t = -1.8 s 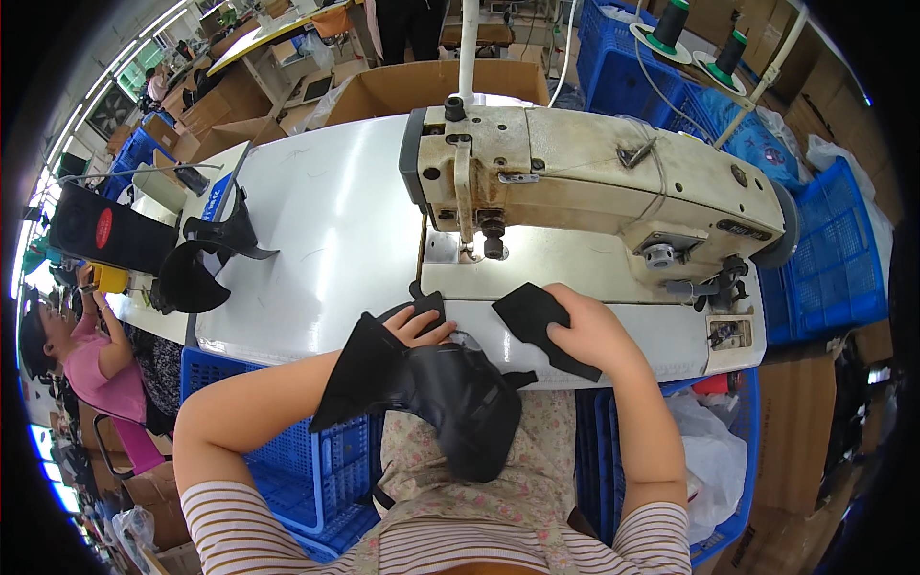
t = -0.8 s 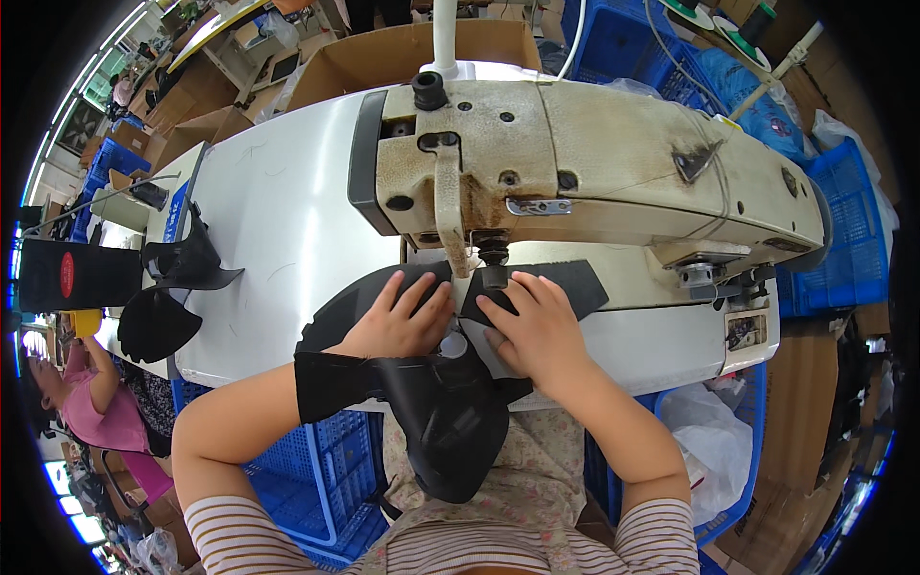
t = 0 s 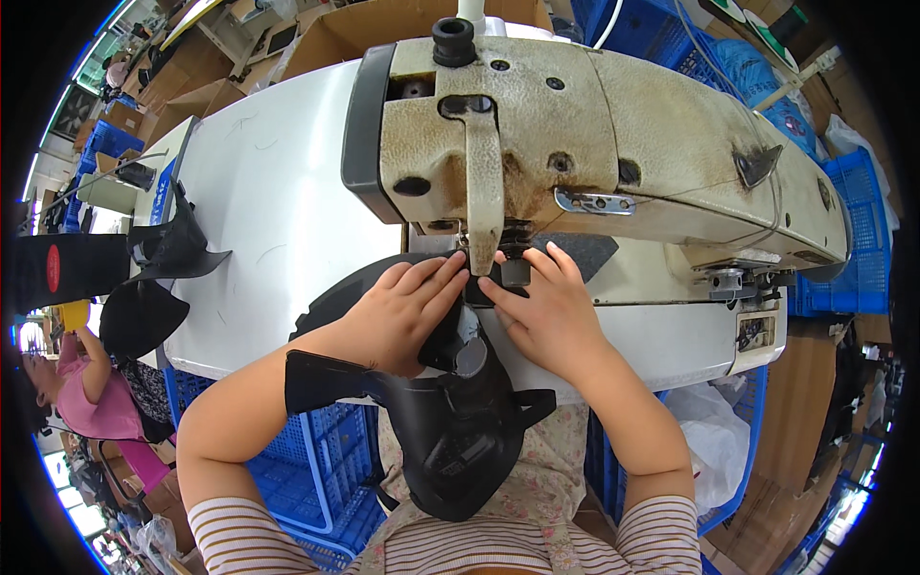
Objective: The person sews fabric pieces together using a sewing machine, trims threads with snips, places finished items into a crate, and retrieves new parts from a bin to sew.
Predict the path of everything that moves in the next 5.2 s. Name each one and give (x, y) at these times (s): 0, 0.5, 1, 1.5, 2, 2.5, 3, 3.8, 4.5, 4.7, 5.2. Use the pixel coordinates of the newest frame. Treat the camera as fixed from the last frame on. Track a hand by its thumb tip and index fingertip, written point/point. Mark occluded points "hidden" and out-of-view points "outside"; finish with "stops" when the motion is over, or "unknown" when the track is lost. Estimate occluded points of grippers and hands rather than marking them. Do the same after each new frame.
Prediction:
black shoe upper: (438, 395) (439, 387) (446, 378) (444, 371) (443, 370) (444, 367) (444, 366) (444, 363) (445, 361) (456, 361) (468, 366)
small black fabric panel: (569, 259) (569, 251) (569, 245) (572, 239) (574, 239) (571, 237) (570, 236) (573, 238) (572, 237) (578, 237) (559, 245)
left hand: (416, 360)/(464, 274) (427, 320)/(468, 264) (431, 313)/(464, 253) stops
right hand: (506, 310)/(491, 291) (505, 297)/(494, 283) (504, 286)/(487, 267) (504, 284)/(484, 262) (507, 289)/(509, 280) (504, 284)/(483, 261) (500, 284)/(480, 260) (504, 286)/(504, 276) (503, 284)/(496, 271) (502, 285)/(501, 275) (488, 319)/(499, 305)

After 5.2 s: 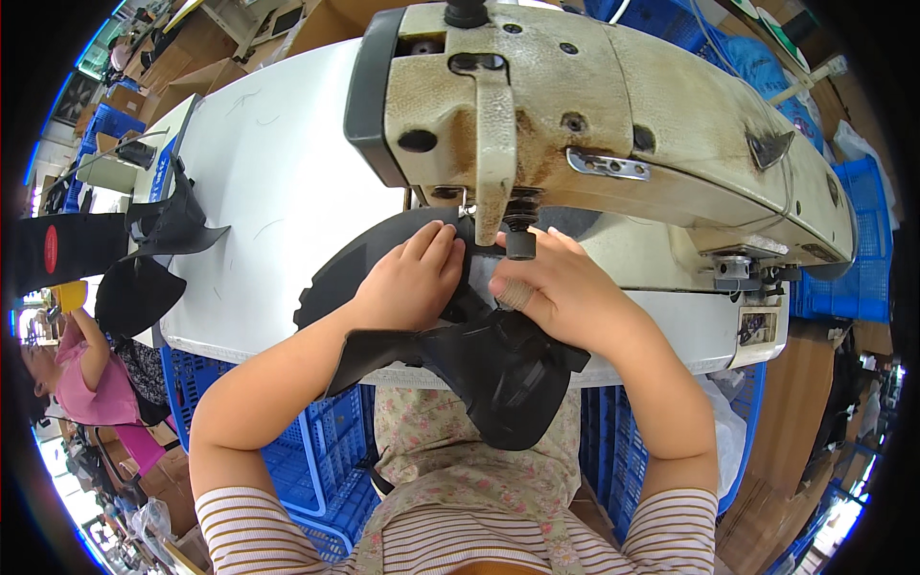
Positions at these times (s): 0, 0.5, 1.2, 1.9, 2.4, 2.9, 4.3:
black shoe upper: (467, 345) (465, 309) (466, 289) (454, 279) (421, 275) (406, 262) (415, 277)
left hand: (437, 283)/(460, 243) (440, 241)/(452, 218) (452, 212)/(456, 203) (424, 221)/(434, 215) (337, 248)/(361, 231) (443, 322)/(444, 280) (472, 313)/(450, 250)
right hand: (489, 296)/(501, 284) (498, 255)/(511, 252) (520, 244)/(509, 233) (521, 242)/(513, 233) (481, 241)/(487, 236) (487, 275)/(465, 269) (503, 271)/(502, 226)

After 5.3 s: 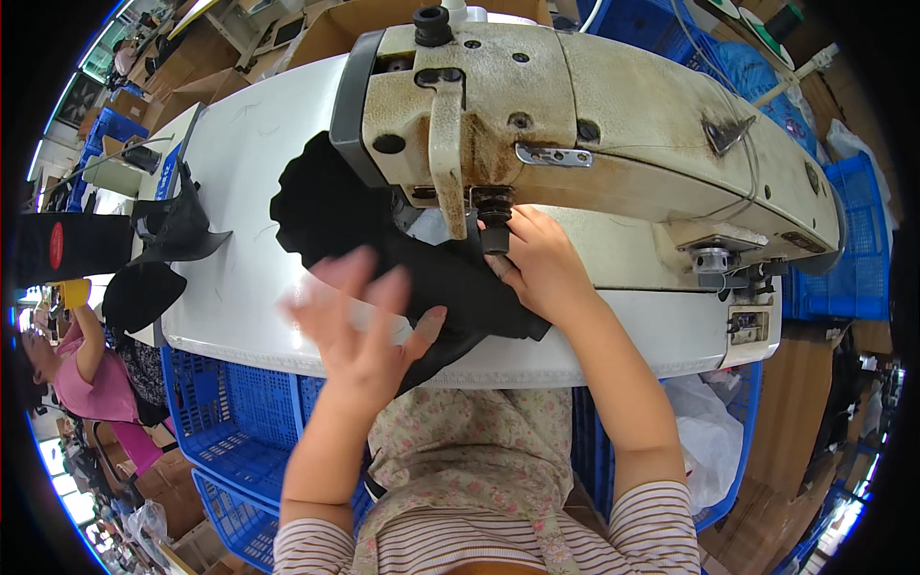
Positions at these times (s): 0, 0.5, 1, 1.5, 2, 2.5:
black shoe upper: (400, 266) (399, 254) (385, 253) (380, 238) (379, 220) (385, 232)
left hand: (435, 312)/(393, 257) (423, 357)/(440, 276) (430, 349)/(447, 270) (428, 333)/(443, 257) (425, 309)/(446, 239) (417, 326)/(448, 251)
right hand: (491, 260)/(487, 227) (490, 260)/(485, 227) (492, 270)/(483, 232) (484, 257)/(484, 225) (492, 246)/(501, 234) (538, 274)/(505, 247)

